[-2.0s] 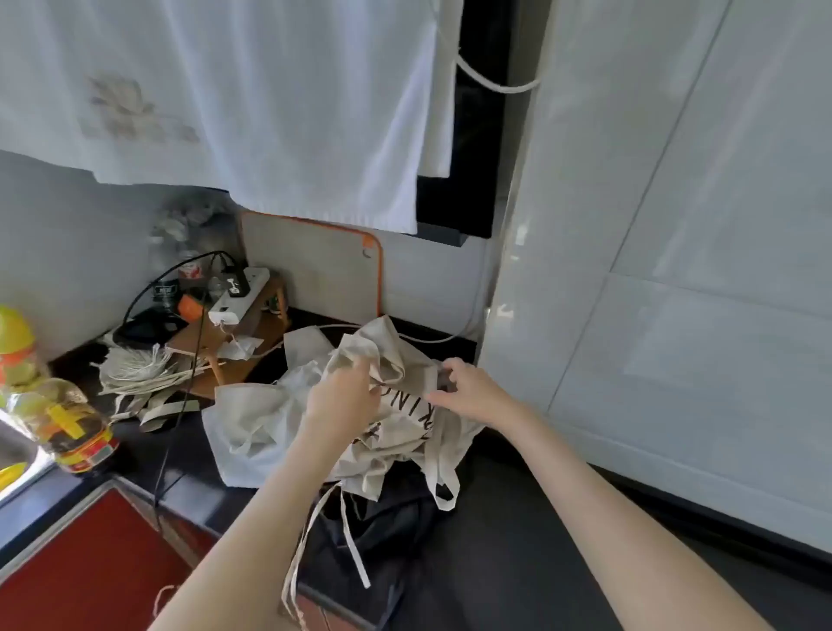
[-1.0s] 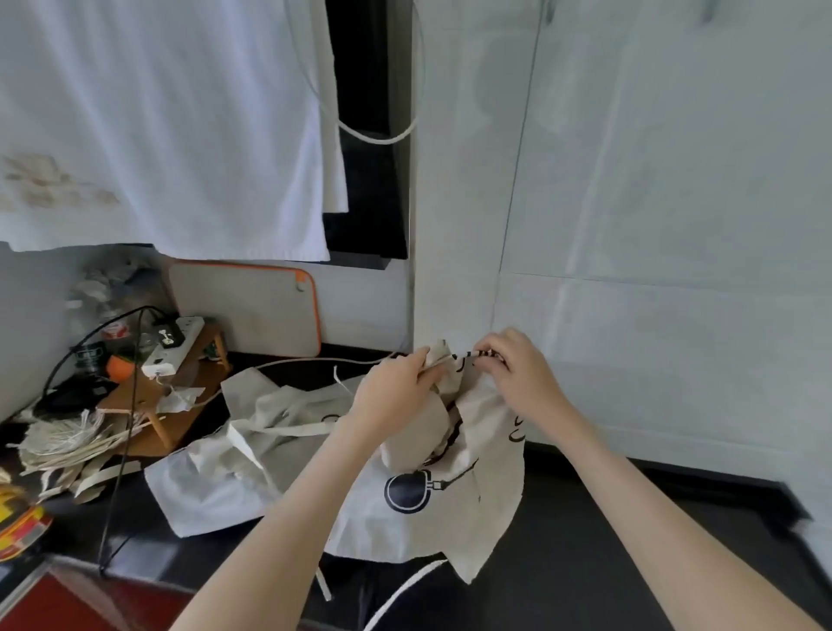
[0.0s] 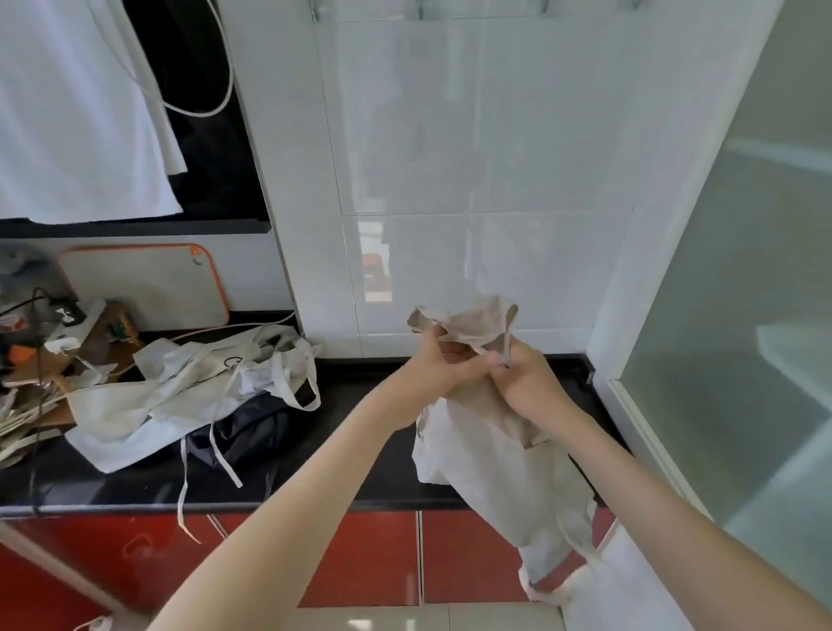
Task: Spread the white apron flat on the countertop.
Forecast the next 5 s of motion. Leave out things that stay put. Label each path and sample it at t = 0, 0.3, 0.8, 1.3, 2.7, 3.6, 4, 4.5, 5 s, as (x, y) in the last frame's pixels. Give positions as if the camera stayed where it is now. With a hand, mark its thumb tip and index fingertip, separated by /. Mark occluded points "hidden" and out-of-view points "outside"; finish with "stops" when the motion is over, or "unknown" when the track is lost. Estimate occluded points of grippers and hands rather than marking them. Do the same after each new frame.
white apron with black utensil print: (487, 449) (463, 483) (412, 539) (417, 560) (468, 522) (432, 534) (425, 489) (449, 507) (433, 522)
left hand: (503, 352)/(469, 333) (441, 364)/(446, 378) (394, 425)/(395, 430) (384, 445)/(395, 437) (368, 475)/(376, 468) (439, 404)/(446, 409) (363, 381)/(372, 388) (355, 423)/(359, 413) (460, 459)/(458, 392)
right hand: (475, 342)/(462, 342) (449, 382)/(436, 397) (428, 426)/(420, 445) (415, 464)/(420, 463) (520, 466)/(537, 464) (478, 539)/(484, 529) (527, 439)/(522, 442) (516, 419)/(523, 442) (434, 443)/(445, 437)

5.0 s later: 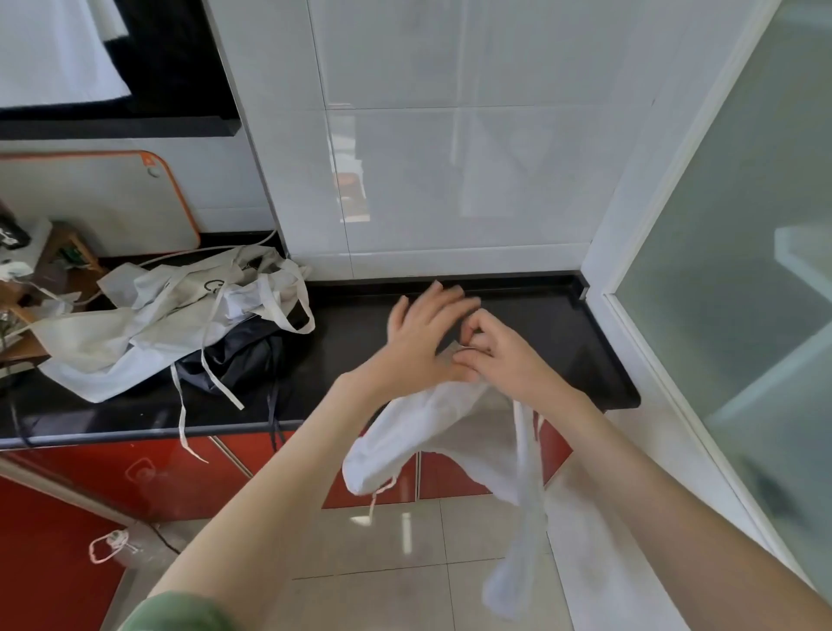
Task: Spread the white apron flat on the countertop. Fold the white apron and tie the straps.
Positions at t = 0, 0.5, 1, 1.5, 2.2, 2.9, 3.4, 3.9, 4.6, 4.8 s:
white apron with black utensil print: (455, 427) (438, 444) (444, 446) (439, 405) (424, 340) (384, 354) (381, 353) (395, 348) (404, 339) (399, 345)
left hand: (479, 367)/(474, 302) (437, 344)/(425, 358) (367, 375)/(353, 381) (366, 342)/(346, 352) (316, 286)/(308, 292) (391, 334)/(388, 308) (401, 275)/(389, 306) (385, 289)/(391, 302) (377, 292)/(385, 290) (378, 297)/(383, 295)
right hand: (453, 353)/(465, 346) (488, 410)/(491, 385) (524, 400)/(539, 416) (552, 336)/(543, 328) (485, 242)/(476, 222) (413, 291)/(407, 260) (460, 335)/(471, 326) (515, 279)/(522, 269) (507, 274)/(503, 257) (504, 305)/(501, 303)

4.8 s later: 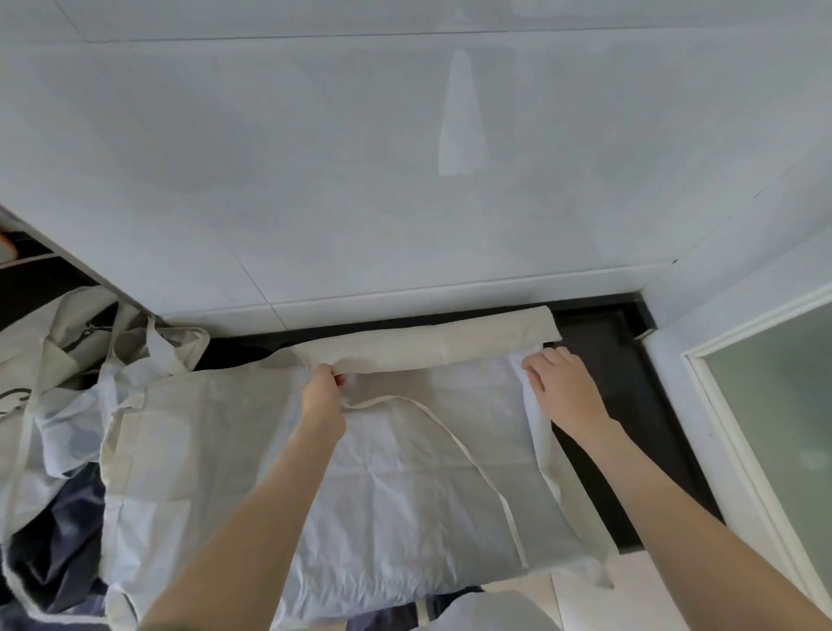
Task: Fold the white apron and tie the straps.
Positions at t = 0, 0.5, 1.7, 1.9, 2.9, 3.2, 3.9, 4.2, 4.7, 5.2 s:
white apron with black utensil print: (370, 468) (363, 479) (378, 479) (382, 479) (391, 481) (394, 484) (399, 482) (400, 475) (414, 473) (413, 463)
left hand: (329, 371)/(338, 375) (310, 392)/(307, 380) (425, 384)/(418, 365) (428, 378)/(423, 360) (475, 411)/(475, 376) (460, 409)/(456, 371) (474, 361)/(482, 345) (461, 356)/(461, 362) (485, 377)/(491, 358) (488, 407)/(487, 368)
right hand: (533, 377)/(527, 370) (538, 381)/(571, 362) (566, 353)/(556, 337) (603, 380)/(570, 386) (568, 396)/(555, 409) (590, 418)/(585, 408) (556, 361)/(538, 352) (590, 350)/(581, 352) (572, 344)/(590, 324) (556, 388)/(562, 363)

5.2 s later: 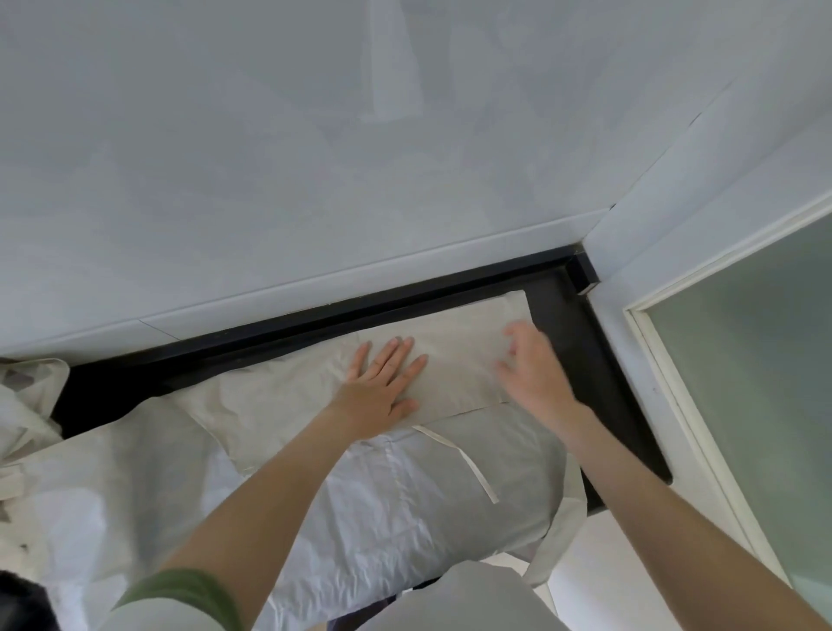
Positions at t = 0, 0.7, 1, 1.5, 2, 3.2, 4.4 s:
white apron with black utensil print: (345, 468) (339, 473) (346, 484) (358, 503) (349, 509) (357, 513) (375, 520)
left hand: (421, 396)/(420, 350) (374, 397)/(370, 357) (351, 444)/(355, 394) (478, 523)/(469, 469) (363, 574)/(362, 571) outside (336, 620)/(380, 605)
right hand: (496, 363)/(501, 334) (579, 465)/(582, 433) (591, 484)/(594, 439) (618, 482)/(616, 498) (589, 512)/(622, 500) (473, 549)/(465, 538) (568, 569)/(557, 553)

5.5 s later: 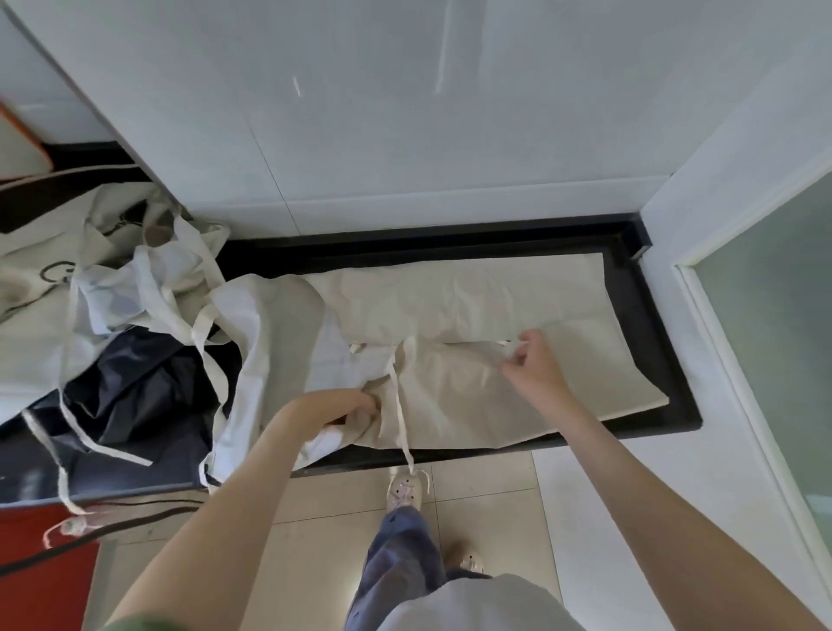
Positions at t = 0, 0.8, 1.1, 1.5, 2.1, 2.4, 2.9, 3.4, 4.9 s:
white apron with black utensil print: (422, 358) (422, 362) (421, 363) (420, 366) (454, 354) (460, 351) (450, 355) stops
left hand: (379, 410)/(370, 412) (348, 391)/(341, 419) (359, 394)/(353, 380) (382, 362)/(374, 308) (427, 366)/(431, 324) (423, 362)/(426, 326) (426, 369)/(423, 320) (421, 384)/(420, 322) (395, 440)/(377, 443)
right hand: (500, 361)/(516, 340) (515, 401)/(529, 365) (515, 399)/(522, 349) (489, 353)/(500, 345) (549, 343)/(566, 340) (512, 323)/(514, 325) (441, 380)/(433, 361) (503, 281)/(504, 251) (435, 461)/(403, 389)

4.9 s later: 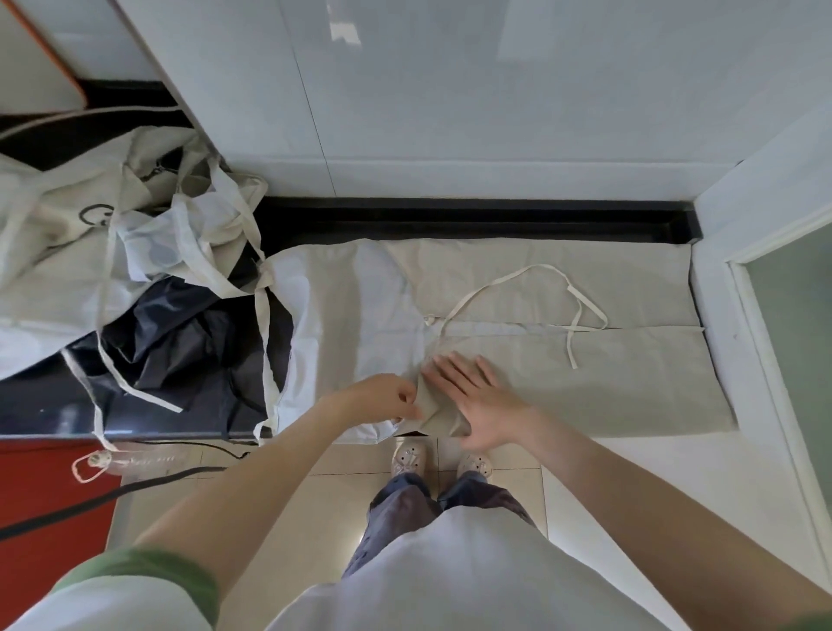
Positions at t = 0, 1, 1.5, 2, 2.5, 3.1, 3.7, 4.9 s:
white apron with black utensil print: (481, 336) (481, 350) (483, 344) (484, 342) (485, 344) (517, 340) (510, 335) (511, 326)
left hand: (419, 412)/(401, 414) (273, 359)/(252, 357) (309, 345)/(297, 350) (320, 328)/(317, 328) (336, 333)/(325, 336) (393, 326)/(368, 306) (390, 360)/(392, 352) (351, 296)/(332, 292)
right hand: (455, 436)/(430, 363) (465, 391)/(458, 360) (422, 367)/(420, 328) (427, 355)/(424, 334) (451, 338)/(433, 316) (434, 336)/(429, 326) (380, 260)/(377, 298) (373, 244)/(388, 224)

